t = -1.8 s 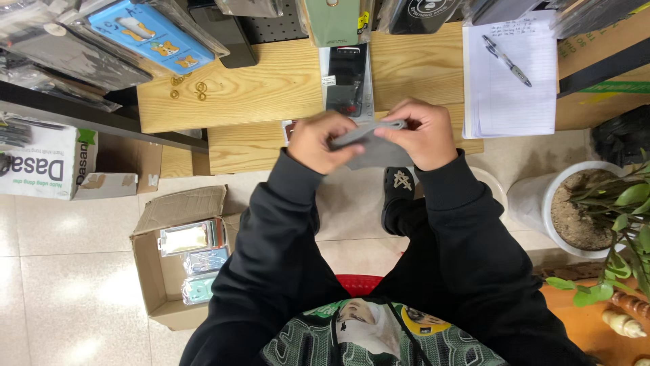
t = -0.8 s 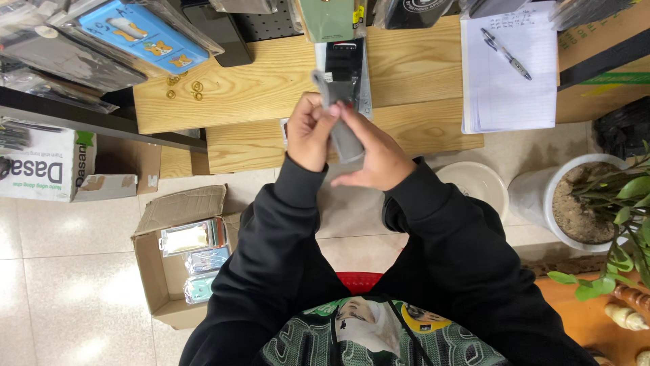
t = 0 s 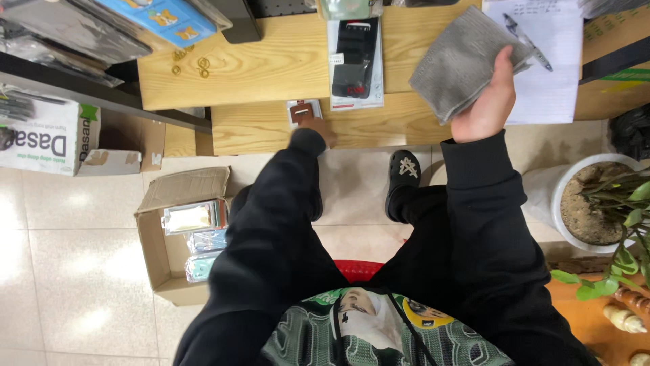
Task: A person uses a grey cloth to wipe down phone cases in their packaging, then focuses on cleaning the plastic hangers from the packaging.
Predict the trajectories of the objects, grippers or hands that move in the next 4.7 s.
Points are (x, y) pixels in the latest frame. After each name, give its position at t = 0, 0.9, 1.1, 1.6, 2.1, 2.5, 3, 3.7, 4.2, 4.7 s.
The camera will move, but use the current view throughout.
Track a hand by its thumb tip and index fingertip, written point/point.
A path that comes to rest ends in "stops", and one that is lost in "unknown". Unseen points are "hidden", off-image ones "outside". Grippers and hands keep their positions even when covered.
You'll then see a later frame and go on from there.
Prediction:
grey cloth: (462, 63) (470, 79) (462, 75) (496, 72) (450, 97) (451, 95) (452, 84) (408, 102) (355, 141) (359, 167)
brown phone case in clear packaging: (305, 116) (294, 124) (328, 128) (408, 149) (389, 121) (393, 124) (377, 124) (378, 146) (353, 113) (300, 101)
left hand: (338, 140)/(326, 139) (323, 137)/(280, 122) (355, 150)/(317, 133) (416, 199)/(389, 151) (392, 158)/(361, 115) (361, 132)/(385, 155) (351, 126)/(405, 123) (356, 139)/(386, 141) (317, 115)/(350, 123) (266, 117)/(304, 76)
right hand: (511, 53)/(489, 43) (522, 72)/(504, 60) (502, 53)/(482, 57) (520, 71)/(510, 76) (440, 94)/(431, 106) (440, 86)/(432, 96) (461, 100)/(471, 85) (368, 166)/(383, 104) (324, 209)/(315, 164) (396, 158)/(384, 165)

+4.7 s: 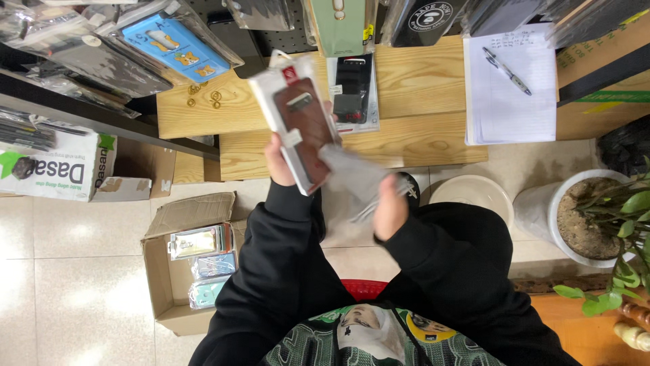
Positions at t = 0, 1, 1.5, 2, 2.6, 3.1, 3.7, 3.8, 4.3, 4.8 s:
grey cloth: (357, 185) (354, 153) (339, 188) (382, 126) (350, 158) (329, 181) (338, 188) (339, 186) (341, 169) (380, 126)
brown phone case in clear packaging: (302, 124) (343, 145) (312, 128) (365, 170) (347, 145) (314, 129) (330, 134) (330, 135) (337, 142) (369, 185)
left hand: (272, 139)/(305, 103) (310, 132)/(349, 125) (270, 125)/(317, 102) (347, 159)/(370, 149) (322, 145)/(338, 147) (270, 121)/(319, 99) (297, 127)/(340, 117) (289, 123)/(333, 110) (310, 121)/(355, 124) (349, 142)/(374, 144)
right hand: (391, 175)/(381, 183) (333, 205)/(325, 162) (335, 231)/(314, 199) (386, 162)/(380, 108) (332, 214)/(316, 172) (319, 243)/(298, 208) (330, 224)/(314, 184) (331, 221)/(318, 184) (331, 229)/(314, 187) (368, 159)/(369, 116)

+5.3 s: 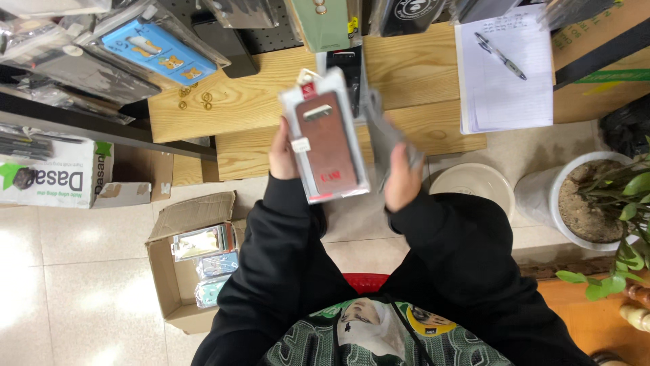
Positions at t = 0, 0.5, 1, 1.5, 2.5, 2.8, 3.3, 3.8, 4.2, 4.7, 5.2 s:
grey cloth: (386, 137) (357, 163) (405, 125) (351, 176) (396, 119) (332, 175) (360, 135) (389, 131) (315, 203) (369, 133) (321, 202)
brown phone case in clear packaging: (325, 138) (316, 130) (353, 163) (323, 135) (351, 162) (313, 133) (352, 172) (345, 160) (304, 133) (350, 167) (312, 128)
left hand: (286, 117)/(323, 108) (284, 113)/(277, 87) (323, 132)/(322, 103) (291, 120)/(289, 98) (320, 134)/(368, 130) (269, 116)/(320, 102) (338, 131)/(365, 125) (340, 146)/(358, 118) (283, 113)/(281, 95) (353, 139)/(330, 112) (300, 113)/(289, 101)
right hand: (399, 147)/(417, 147) (364, 191)/(347, 150) (424, 137)/(399, 101) (373, 212)/(346, 169) (414, 120)/(396, 98) (329, 231)/(305, 187) (344, 180)/(339, 132) (412, 122)/(390, 99) (324, 239)/(307, 199) (374, 164)/(365, 124) (338, 244)/(317, 207)

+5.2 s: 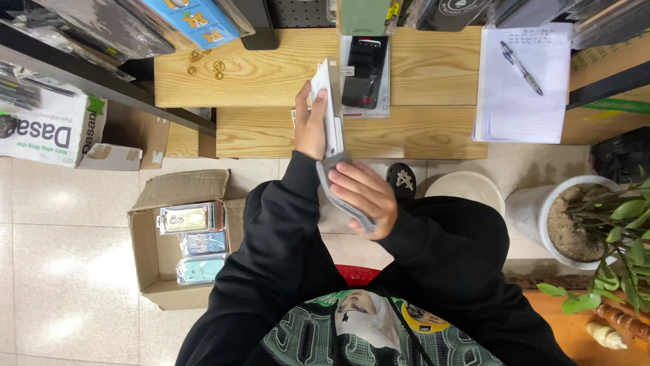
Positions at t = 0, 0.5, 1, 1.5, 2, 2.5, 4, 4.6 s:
grey cloth: (337, 189) (403, 129) (436, 126) (425, 121) (372, 129) (375, 129) (373, 115) (339, 175)
brown phone case in clear packaging: (329, 114) (375, 163) (382, 153) (396, 157) (369, 175) (363, 169) (366, 163) (327, 131)
left hand: (321, 96)/(309, 83) (389, 142)/(367, 101) (381, 146)/(379, 130) (398, 189)/(394, 151) (365, 128)/(381, 106) (343, 115)/(371, 119) (343, 111)/(370, 93) (277, 101)/(313, 78)
right hand: (351, 234)/(331, 194) (414, 165)/(403, 121) (455, 135)/(436, 100) (452, 133)/(427, 101) (360, 169)/(356, 122) (345, 179)/(339, 137) (362, 150)/(366, 103) (327, 226)/(308, 191)

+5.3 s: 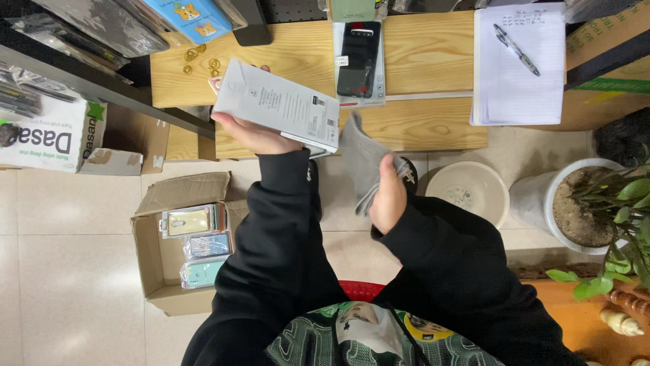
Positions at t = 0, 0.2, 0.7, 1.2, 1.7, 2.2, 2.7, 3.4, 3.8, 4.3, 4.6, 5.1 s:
grey cloth: (364, 163) (351, 174) (398, 136) (388, 146) (372, 165) (391, 143) (365, 163) (401, 137) (336, 167) (378, 132) (408, 127) (406, 148)
brown phone case in clear packaging: (278, 106) (292, 108) (324, 120) (306, 115) (297, 109) (306, 113) (278, 107) (319, 120) (330, 125) (363, 175) (383, 144) (381, 137)
left hand: (213, 122)/(221, 86) (236, 147)/(222, 95) (256, 135)/(261, 89) (236, 132)/(251, 94) (232, 138)/(238, 91) (241, 144)/(245, 90) (212, 141)/(211, 92) (247, 123)/(276, 77) (285, 92)/(336, 76) (345, 125)/(371, 117) (386, 178)/(385, 106) (400, 185)/(373, 95)
right hand: (393, 162)/(362, 151) (364, 185)/(381, 158) (406, 136)/(392, 113) (419, 144)/(396, 131) (401, 169)/(373, 142) (420, 141)/(394, 121) (391, 154)/(374, 137) (423, 137)/(405, 119) (322, 219)/(305, 186) (358, 183)/(353, 139) (411, 152)/(405, 107) (414, 152)/(399, 118)

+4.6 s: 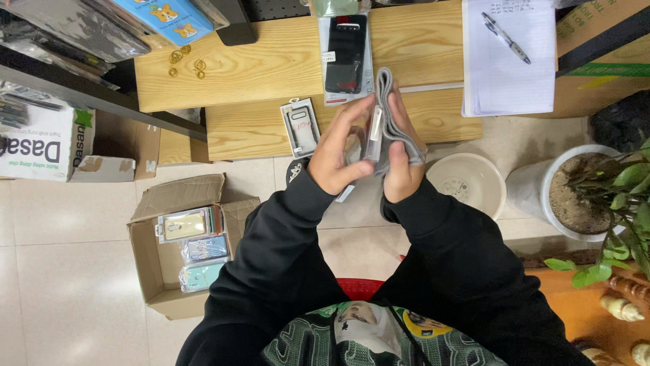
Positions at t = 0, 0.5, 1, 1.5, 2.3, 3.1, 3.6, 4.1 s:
grey cloth: (394, 122) (394, 143) (393, 145) (411, 139) (408, 147) (411, 149) (380, 155) (376, 159)
brown phone case in clear packaging: (370, 140) (368, 133) (351, 124) (353, 123) (374, 152) (364, 135) (339, 116) (336, 114)
left hand: (374, 175)/(371, 101) (389, 182)/(357, 91) (383, 166)/(342, 86) (386, 165)/(343, 83) (395, 197)/(378, 114) (392, 179)/(355, 94) (369, 138)/(329, 80) (370, 135)/(323, 81)
right hand: (398, 147)/(390, 101) (402, 147)/(386, 113) (394, 152)/(374, 117) (450, 113)/(395, 99) (449, 166)/(398, 113) (450, 149)/(395, 115) (406, 179)/(365, 136) (401, 188)/(362, 145)

